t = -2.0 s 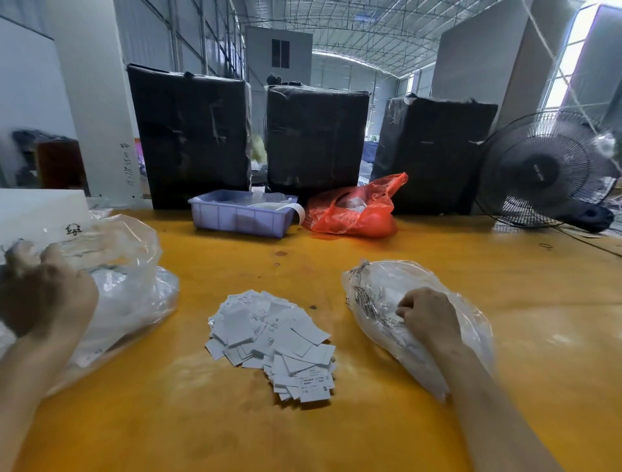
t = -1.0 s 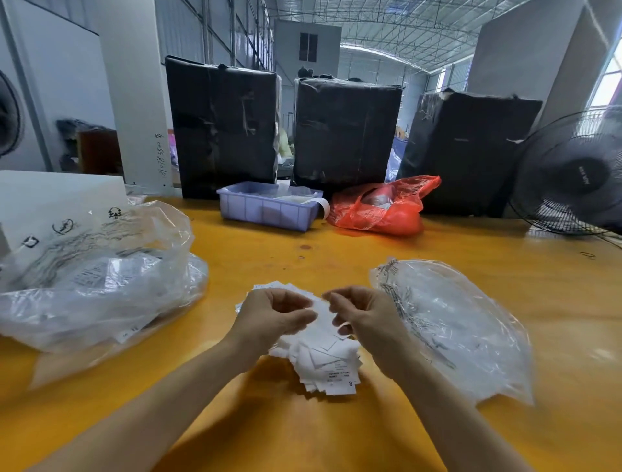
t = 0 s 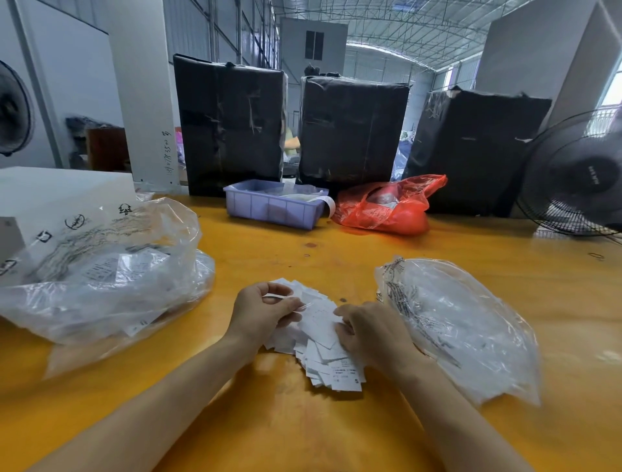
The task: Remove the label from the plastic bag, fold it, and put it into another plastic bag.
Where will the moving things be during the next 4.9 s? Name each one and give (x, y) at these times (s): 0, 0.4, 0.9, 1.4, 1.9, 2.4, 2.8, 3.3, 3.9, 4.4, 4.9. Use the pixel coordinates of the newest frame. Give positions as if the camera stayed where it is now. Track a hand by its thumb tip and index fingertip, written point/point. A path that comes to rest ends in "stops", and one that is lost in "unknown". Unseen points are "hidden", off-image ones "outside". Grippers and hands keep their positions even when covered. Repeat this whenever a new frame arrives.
white paper label: (325, 331) (336, 319) (343, 295) (348, 291) (342, 301) (330, 317) (322, 320) (309, 313) (304, 306) (199, 225) hidden
left hand: (299, 299)/(291, 294) (296, 297)/(289, 293) (309, 301)/(297, 290) (315, 305)/(302, 292) (326, 316)/(313, 301) (320, 309)/(318, 304) (319, 296)/(323, 306) (311, 283)/(318, 289) (303, 295)/(302, 301) (186, 214)/(187, 218) (156, 211)/(150, 209)
right hand: (332, 312)/(333, 307) (327, 327)/(334, 316) (346, 312)/(332, 307) (351, 284)/(349, 273) (347, 288)/(342, 282) (330, 304)/(325, 299) (327, 304)/(331, 294) (310, 311)/(312, 289) (318, 292)/(306, 290) (398, 252)/(391, 246) (427, 313)/(426, 312)

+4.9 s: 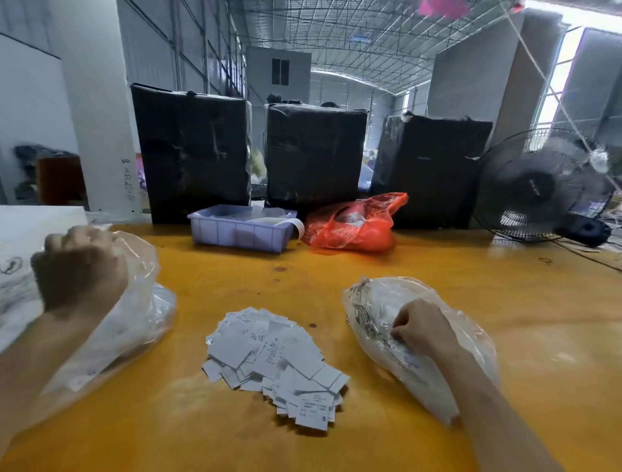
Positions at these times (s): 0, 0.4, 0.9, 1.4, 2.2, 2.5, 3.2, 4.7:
pile of white paper labels: (275, 361) (275, 361) (258, 342) (256, 346) (259, 357) (254, 365) stops
thin clear plastic tag string: hidden hidden hidden hidden hidden hidden (312, 273) (276, 312)
left hand: (105, 248)/(99, 246) (257, 339)/(266, 325) (338, 428)/(338, 401) (304, 357)/(305, 332) (280, 324)/(276, 318) (273, 319)/(271, 317) (271, 302)/(272, 315) (271, 311)/(272, 317)
right hand: (396, 331)/(395, 331) (387, 318)/(391, 313) (386, 306)/(387, 311) (402, 330)/(403, 330) (408, 297)/(414, 303) (404, 287)/(408, 294) (308, 279)/(316, 274) (290, 309)/(279, 307)

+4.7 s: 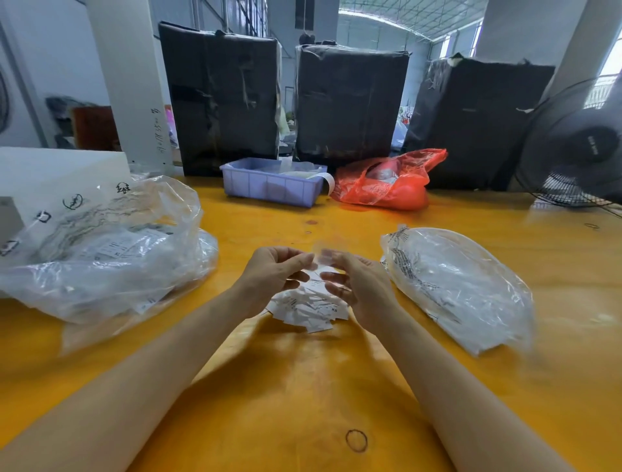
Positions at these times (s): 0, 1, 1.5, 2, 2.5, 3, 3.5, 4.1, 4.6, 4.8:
white paper label: hidden hidden hidden hidden hidden hidden hidden (333, 253) (323, 267) (329, 265)
thin clear plastic tag string: (317, 256) (315, 260) (313, 248) (322, 251) (301, 264) hidden hidden hidden hidden hidden
left hand: (312, 255)/(313, 261) (299, 237)/(300, 248) (306, 251)/(298, 245) (307, 251)/(307, 253) (320, 278)/(321, 264) (297, 251)/(280, 252) (300, 248)/(284, 255) (305, 257)/(290, 247) (316, 266)/(304, 257) (318, 262)/(305, 255)
right hand: (330, 254)/(320, 252) (324, 267)/(325, 259) (329, 254)/(327, 261) (334, 252)/(333, 255) (309, 270)/(310, 270) (307, 277)/(319, 262) (330, 275)/(329, 266) (344, 259)/(349, 249) (322, 258)/(314, 270) (334, 259)/(331, 247)

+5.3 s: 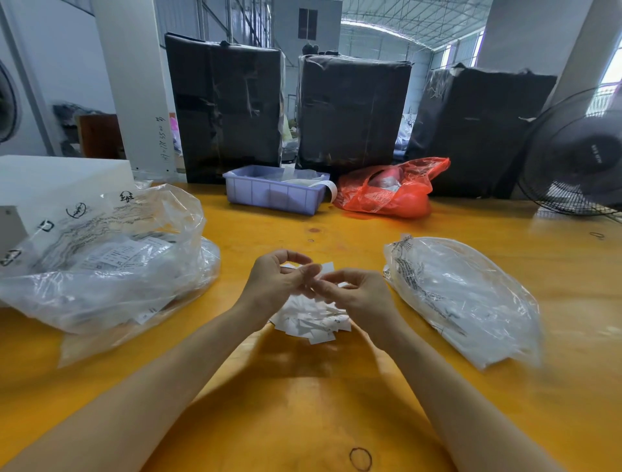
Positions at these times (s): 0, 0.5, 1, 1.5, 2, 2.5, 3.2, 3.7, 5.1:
white paper label: (325, 272) (328, 265) (353, 259) (346, 263) (340, 271) (344, 265) stops
left hand: (322, 269)/(312, 264) (323, 271)/(318, 274) (327, 277)/(327, 276) stops
right hand: (310, 281)/(313, 284) (313, 280)/(322, 283) (345, 256)/(350, 254) (339, 259)/(347, 260) (332, 266)/(340, 267) (338, 262)/(346, 261) (339, 263)/(348, 261) (339, 262)/(347, 260) (342, 267)/(347, 263)

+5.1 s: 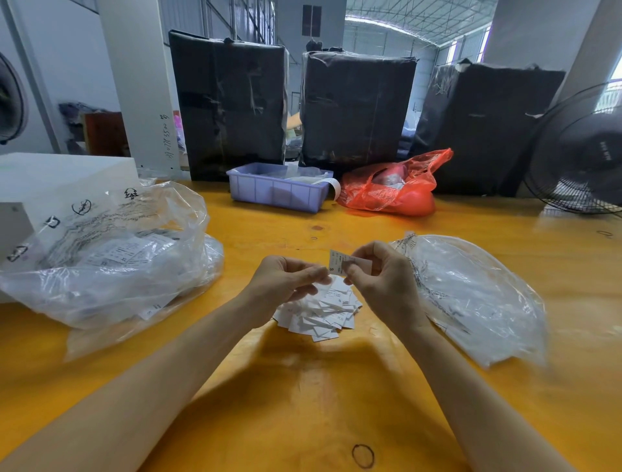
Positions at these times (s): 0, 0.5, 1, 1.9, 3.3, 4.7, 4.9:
white paper label: (348, 264) (337, 279) (312, 289) (324, 275) hidden hidden hidden
thin clear plastic tag string: hidden hidden hidden hidden hidden (309, 256) (295, 251)
left hand: (326, 271)/(328, 272) (326, 274)/(328, 276) (326, 267)/(329, 271) (324, 264)/(321, 279) (160, 187)/(155, 175) (315, 262)/(306, 261) (304, 263)/(291, 255)
right hand: (345, 264)/(350, 260) (330, 280)/(338, 276) (323, 273)/(303, 267) (335, 264)/(339, 262) (455, 246)/(461, 249) (319, 295)/(331, 280) (330, 296)/(331, 297)

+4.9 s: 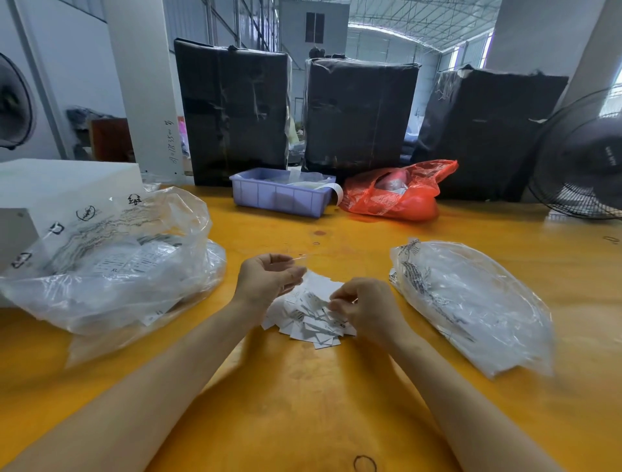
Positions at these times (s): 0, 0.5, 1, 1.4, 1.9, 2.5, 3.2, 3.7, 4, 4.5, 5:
white paper label: hidden (337, 275) (339, 312) hidden hidden hidden hidden hidden hidden hidden hidden
white paper label: hidden hidden hidden hidden (329, 307) (339, 268) (361, 267) (348, 281) (351, 277) (341, 286) (338, 302)
left hand: (306, 269)/(293, 260) (312, 269)/(305, 265) (312, 263)/(308, 265) (305, 259)/(302, 261) (306, 260)/(303, 262) (305, 256)/(302, 260) (324, 278)/(314, 266) (326, 277)/(315, 268) (329, 276)/(318, 268) (326, 278)/(317, 270) (332, 279)/(321, 272)
right hand: (332, 302)/(333, 304) (351, 275)/(348, 271) (347, 294)/(344, 297) (360, 289)/(343, 282) (320, 313)/(335, 313) (345, 288)/(341, 282) (353, 266)/(352, 273) (340, 277)/(340, 285) (344, 273)/(343, 280) (337, 282)/(339, 290) (326, 295)/(330, 306)

